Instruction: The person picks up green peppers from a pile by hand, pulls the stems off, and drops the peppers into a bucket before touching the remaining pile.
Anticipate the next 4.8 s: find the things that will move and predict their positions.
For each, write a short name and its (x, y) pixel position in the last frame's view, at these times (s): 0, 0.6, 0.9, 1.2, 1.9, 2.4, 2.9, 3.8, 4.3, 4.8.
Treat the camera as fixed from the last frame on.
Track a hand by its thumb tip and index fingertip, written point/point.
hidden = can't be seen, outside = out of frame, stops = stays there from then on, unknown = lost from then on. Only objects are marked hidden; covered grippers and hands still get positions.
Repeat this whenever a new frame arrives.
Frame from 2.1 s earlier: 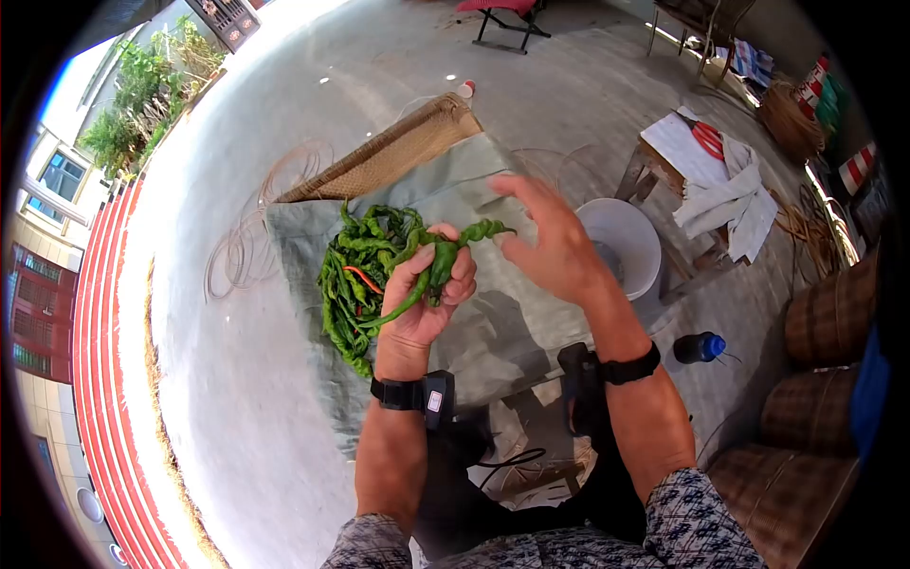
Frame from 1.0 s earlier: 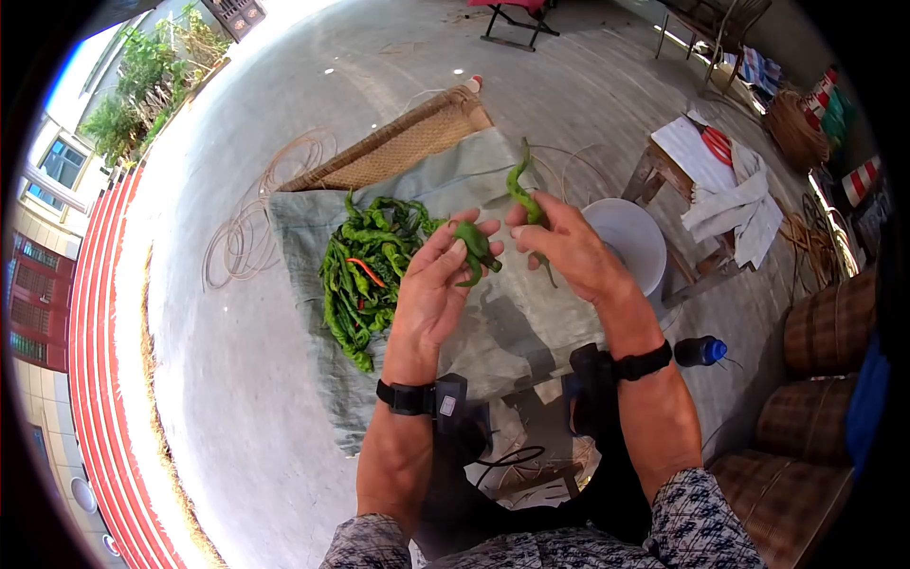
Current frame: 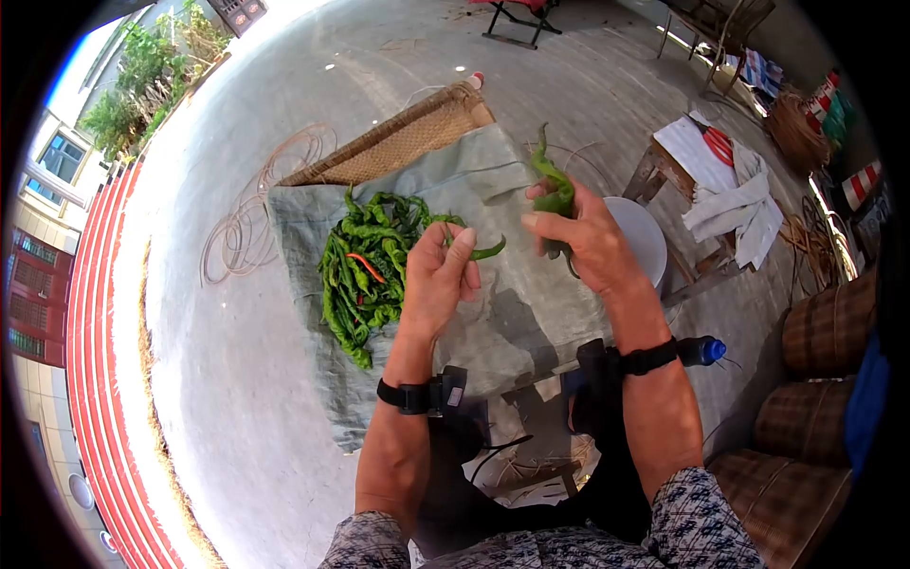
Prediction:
bunch of green peppers: (555, 203) (531, 217) (549, 203) (583, 191) (607, 190) (607, 190) (552, 213) (543, 222) (570, 213) (573, 208)
short green pepper: (448, 219) (448, 219) (448, 219) (448, 219) (468, 218) (522, 199) (526, 225) (521, 242) (557, 224) (571, 217)
small handful of green peppers: hidden hidden hidden (450, 271) (450, 271) (450, 271) (450, 271) (450, 271) (450, 271) (454, 246)
left hand: (470, 232)/(472, 245) (481, 240)/(480, 237) (507, 260)/(501, 233) (402, 235)/(395, 220) (473, 246)/(470, 227) (489, 209)/(487, 204) (514, 243)/(511, 232) (501, 251)/(503, 247) (411, 232)/(410, 224) (456, 270)/(443, 258)
right hand: (533, 217)/(534, 199) (509, 229)/(512, 218) (527, 212)/(533, 199) (566, 188)/(567, 176) (590, 191)/(591, 176) (588, 194)/(588, 177) (533, 239)/(532, 213) (519, 234)/(519, 211) (549, 203)/(550, 195) (552, 206)/(553, 191)

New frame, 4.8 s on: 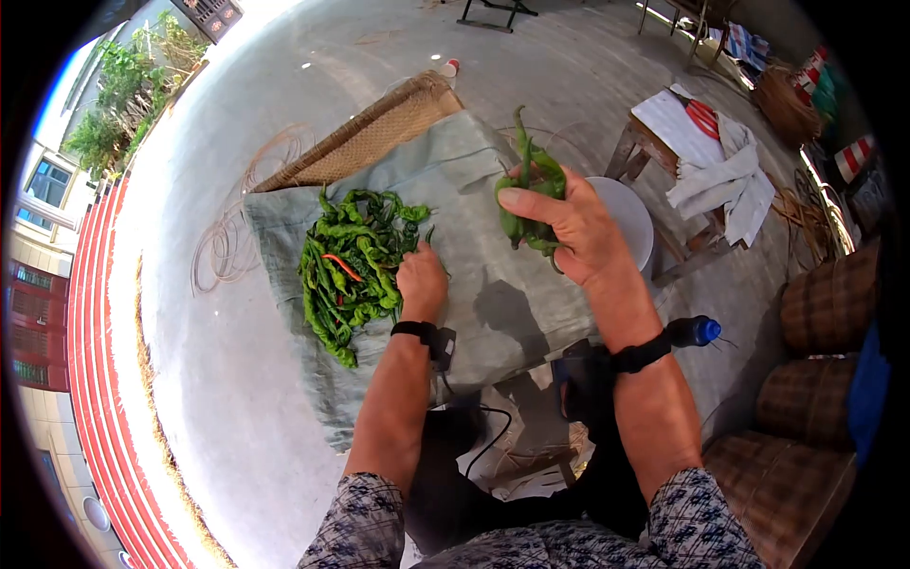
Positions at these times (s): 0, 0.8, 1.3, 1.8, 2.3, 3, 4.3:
bunch of green peppers: (533, 195) (534, 191) (541, 188) (553, 185) (531, 193) (489, 233) (512, 211)
short green pepper: (508, 209) (512, 205) (523, 205) (538, 199) hidden hidden hidden
small handful of green peppers: (428, 239) (447, 249) (432, 256) (435, 248) (393, 243) (404, 258) (459, 255)
small dark green pepper: hidden (432, 232) (441, 238) (444, 226) (446, 214) stops
left hand: (433, 263)/(419, 252) (458, 267)/(435, 245) (453, 274)/(436, 254) (440, 258)/(427, 243) (380, 229)/(392, 214) (387, 247)/(421, 211) (452, 230)/(458, 232)
right hand: (508, 194)/(511, 178) (508, 201)/(516, 177) (514, 198)/(521, 175) (526, 192)/(532, 169) (505, 202)/(505, 182) (472, 257)/(457, 221) (492, 215)/(490, 195)

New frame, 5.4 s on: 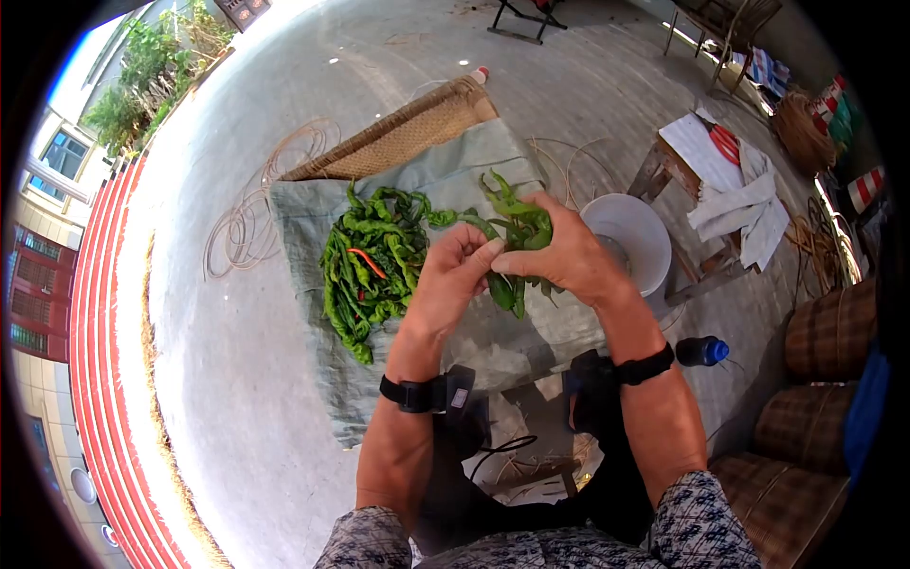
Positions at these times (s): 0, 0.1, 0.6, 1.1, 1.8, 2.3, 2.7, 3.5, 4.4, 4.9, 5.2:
bunch of green peppers: (523, 235) (517, 240) (534, 239) (524, 271) (532, 333) (490, 470) (499, 512) outside outside (479, 561) outside
left hand: (499, 241)/(494, 253) (503, 244)/(501, 255) (484, 229)/(474, 240) (494, 249)/(484, 258) (519, 405)/(500, 371) (470, 493)/(451, 479) (422, 538)/(418, 518) outside/(419, 564) outside outside/(468, 538) outside/(480, 560)
right hand: (502, 261)/(513, 211) (499, 273)/(509, 222) (515, 257)/(509, 229) (512, 293)/(518, 267) (514, 367)/(513, 322) (477, 488)/(474, 437) (486, 529)/(484, 484) outside/(439, 564) (477, 566)/(492, 540) outside/(479, 541) outside/(479, 541)

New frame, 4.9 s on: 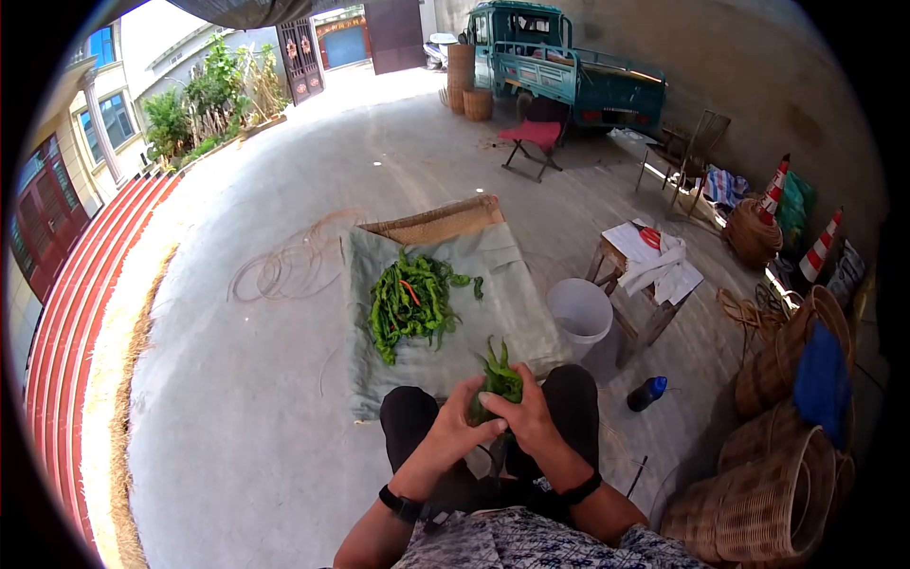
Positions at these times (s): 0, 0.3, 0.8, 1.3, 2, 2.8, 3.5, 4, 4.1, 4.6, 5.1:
bunch of green peppers: (496, 384) (502, 387) (503, 388) (503, 384) (493, 373) (489, 375) (459, 374) (486, 384) (489, 383) (494, 386) (505, 391)
left hand: (504, 422)/(487, 379) (507, 423)/(496, 386) (513, 422)/(500, 385) (516, 411)/(501, 376) (505, 394)/(493, 366) (495, 386)/(488, 365) (465, 373)/(462, 352) (491, 400)/(483, 373) stops
right hand: (486, 396)/(496, 372) (491, 388)/(496, 371) (498, 384)/(502, 372) (500, 381)/(501, 369) (505, 372)/(500, 360) (507, 369)/(503, 363) (527, 363)/(521, 360) (509, 373)/(508, 370) (497, 382)/(504, 375) (505, 380)/(505, 378) (536, 364)/(532, 361)

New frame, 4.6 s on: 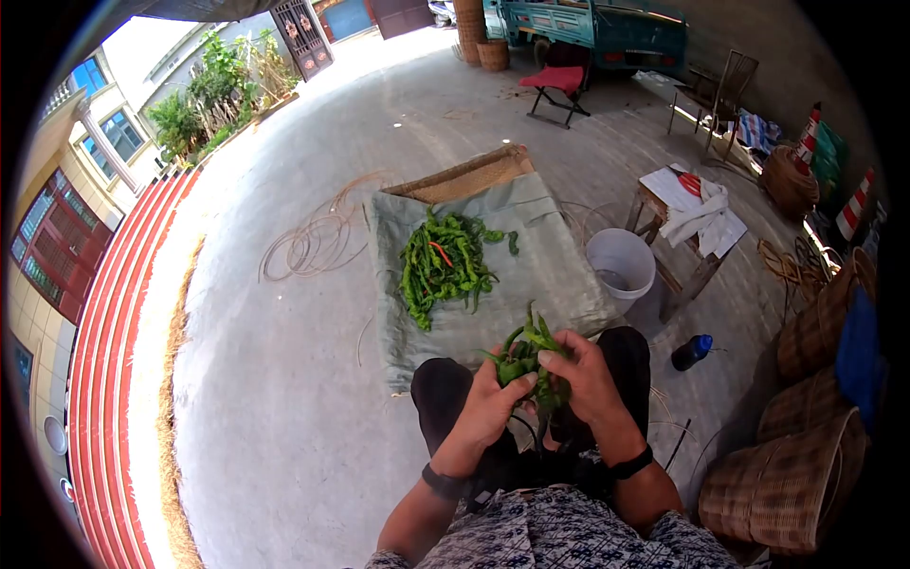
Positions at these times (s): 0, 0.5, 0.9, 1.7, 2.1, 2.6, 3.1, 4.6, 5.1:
bunch of green peppers: (532, 360) (544, 366) (544, 363) (535, 347) (550, 352) (546, 355) (548, 350) (560, 350) (578, 351)
left hand: (534, 373)/(525, 344) (529, 374)/(522, 342) (516, 370)/(520, 340) (517, 363)/(522, 329) (501, 357)/(525, 340) (504, 358)/(526, 336) (511, 362)/(532, 337) (533, 363)/(546, 331) (520, 354)/(551, 328)
right hand: (544, 353)/(544, 350) (578, 334)/(573, 330) (571, 342)/(571, 345) (544, 344)/(546, 340) (564, 339)/(562, 331) (539, 361)/(545, 347) (539, 359)/(544, 344) (548, 349)/(557, 335) (565, 347)/(568, 328)

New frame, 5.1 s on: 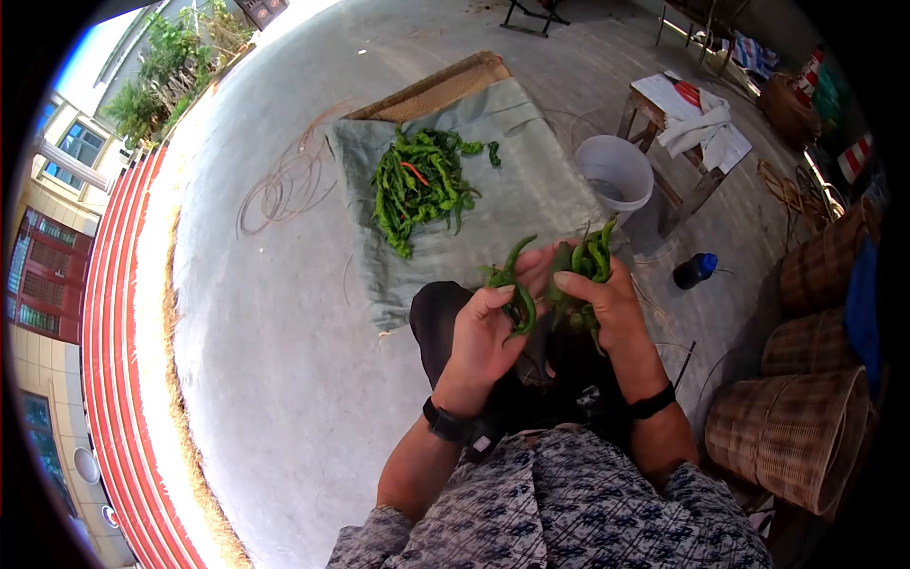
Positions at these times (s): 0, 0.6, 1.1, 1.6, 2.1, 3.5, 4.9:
bunch of green peppers: (577, 279) (567, 283) (546, 289) (548, 291) (565, 292) (544, 289) (536, 297)
left hand: (507, 288)/(542, 252) (472, 294)/(511, 252) (512, 306)/(504, 270) (522, 322)/(532, 280) (494, 283)/(513, 269) (468, 293)/(486, 274) (504, 321)/(503, 298)
right hand: (561, 274)/(563, 250) (551, 274)/(551, 265) (516, 307)/(522, 280) (522, 310)/(528, 290) (545, 294)/(540, 276) (524, 306)/(522, 265) (517, 314)/(510, 286)

